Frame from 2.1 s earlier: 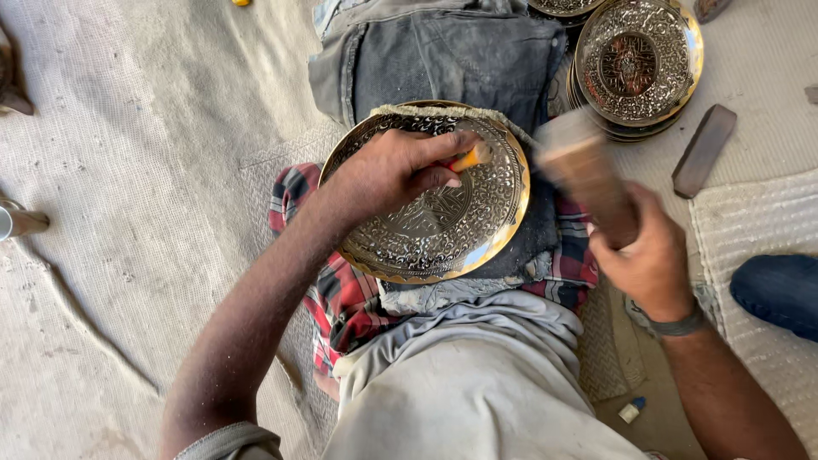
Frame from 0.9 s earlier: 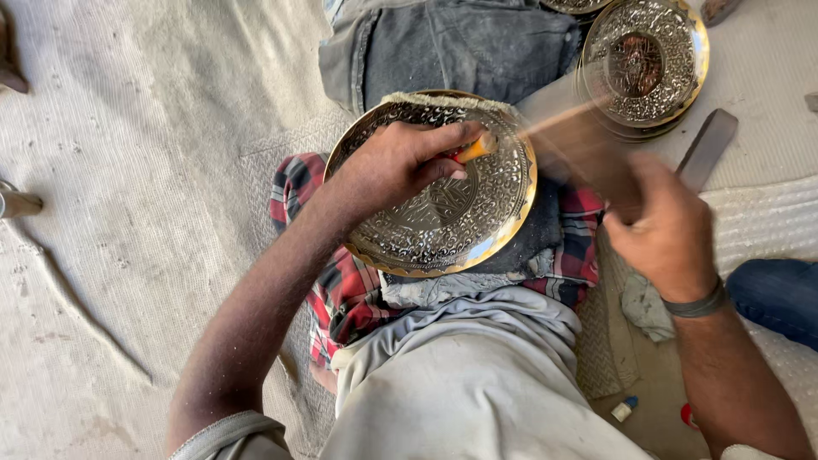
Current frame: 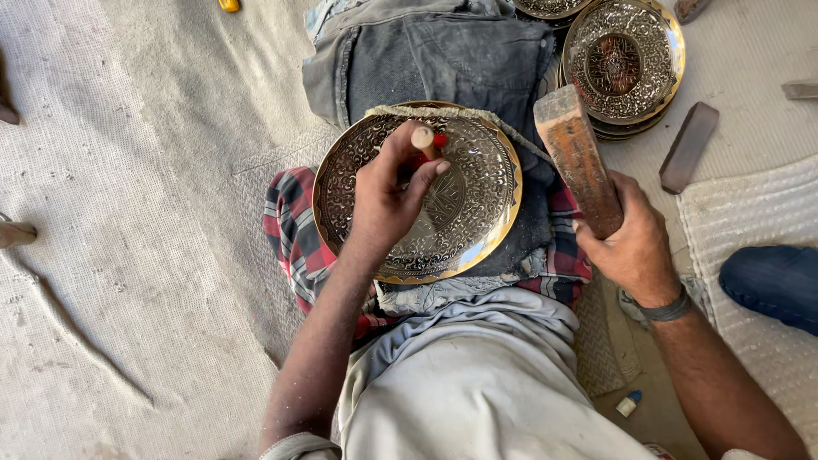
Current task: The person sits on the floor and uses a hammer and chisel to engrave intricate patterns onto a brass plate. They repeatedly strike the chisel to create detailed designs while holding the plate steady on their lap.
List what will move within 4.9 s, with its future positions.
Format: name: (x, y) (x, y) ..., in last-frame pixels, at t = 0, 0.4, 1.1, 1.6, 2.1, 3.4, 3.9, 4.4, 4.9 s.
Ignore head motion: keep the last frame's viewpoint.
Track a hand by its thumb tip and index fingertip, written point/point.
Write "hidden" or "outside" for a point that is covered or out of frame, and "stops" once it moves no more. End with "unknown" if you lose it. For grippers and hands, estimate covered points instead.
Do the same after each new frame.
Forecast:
wooden block mallet: (584, 172) (538, 158) (544, 108) (539, 128) (526, 105) (637, 75) (551, 89) (544, 123) (557, 127)
left hand: (444, 168)/(420, 124) (438, 164)/(415, 127) (442, 160)/(415, 123) (442, 160)/(421, 135) (445, 162)/(429, 136) (446, 166)/(429, 121) (446, 165)/(432, 123) (447, 166)/(434, 119) (449, 169)/(438, 119)
right hand: (579, 221)/(608, 165) (570, 201)/(581, 132) (623, 158)/(590, 81) (620, 161)/(596, 83) (601, 162)/(585, 84) (582, 158)/(587, 119) (593, 149)/(595, 82) (604, 155)/(608, 95) (604, 167)/(613, 99)

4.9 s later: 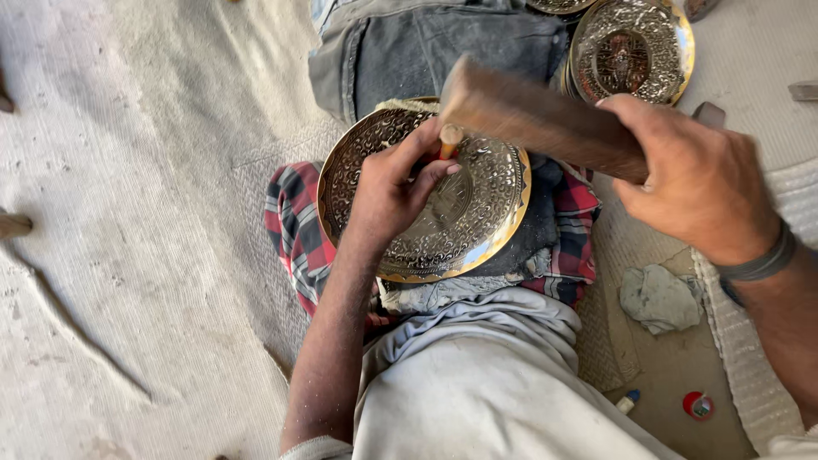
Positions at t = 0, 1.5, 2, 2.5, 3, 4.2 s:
wooden block mallet: (562, 128) (561, 149) (561, 134) (696, 114) (709, 104) (594, 174)
left hand: (452, 167)/(443, 117) (458, 172)/(450, 120) (457, 172)/(452, 118) (456, 175)/(453, 121) (453, 176)/(449, 123) (445, 183)/(435, 132)
right hand: (608, 169)/(621, 101) (611, 179)/(622, 121) (615, 185)/(624, 133) (609, 180)/(629, 150) (617, 176)/(640, 155) (558, 237)/(584, 192)

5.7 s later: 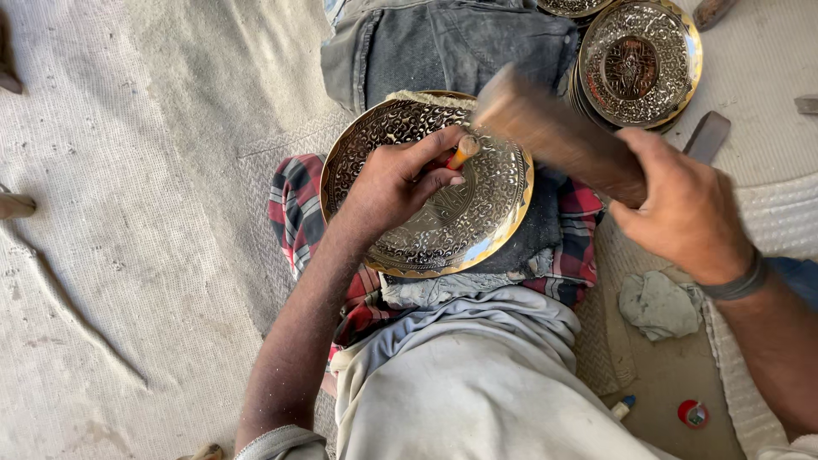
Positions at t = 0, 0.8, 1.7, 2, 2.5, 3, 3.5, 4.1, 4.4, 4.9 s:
wooden block mallet: (575, 147) (645, 124) (608, 146) (590, 151) (585, 163) (598, 175) (636, 127) (567, 160) (615, 132) (589, 163)
left hand: (461, 182)/(463, 129) (461, 183)/(468, 128) (462, 184)/(476, 135) (460, 185)/(477, 137) (462, 187)/(479, 137) (455, 179)/(456, 129) (453, 187)/(451, 137) (452, 186)/(452, 136) (454, 188)/(456, 137) (454, 188)/(461, 137)
right hand: (604, 195)/(626, 141) (602, 197)/(620, 160) (598, 210)/(617, 156) (603, 208)/(625, 154) (596, 212)/(622, 156) (589, 233)/(612, 181) (595, 202)/(614, 152) (609, 192)/(616, 133) (609, 203)/(625, 135) (614, 219)/(630, 150)

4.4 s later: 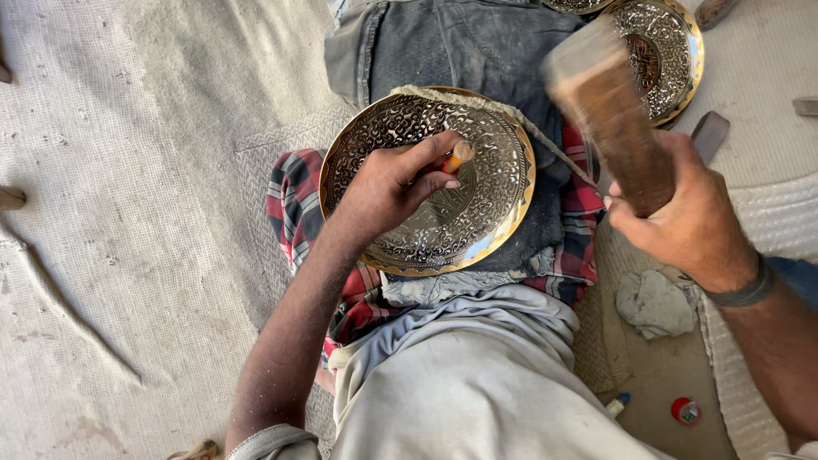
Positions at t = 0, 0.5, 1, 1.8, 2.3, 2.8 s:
wooden block mallet: (620, 134) (592, 164) (579, 176) (573, 172) (615, 162) (554, 175)
orange-handled chisel with red band: (454, 161) (456, 165) (460, 162) (466, 162) (466, 165) (342, 123)
left hand: (457, 188)/(460, 137) (457, 188)/(465, 136) (458, 188)/(472, 137) (461, 190)/(479, 140) (460, 186)/(482, 141) (366, 141)/(334, 106)
right hand: (612, 205)/(629, 137) (617, 221)/(634, 152) (615, 222)/(635, 160) (600, 220)/(627, 165) (597, 224)/(627, 169) (521, 243)/(551, 193)

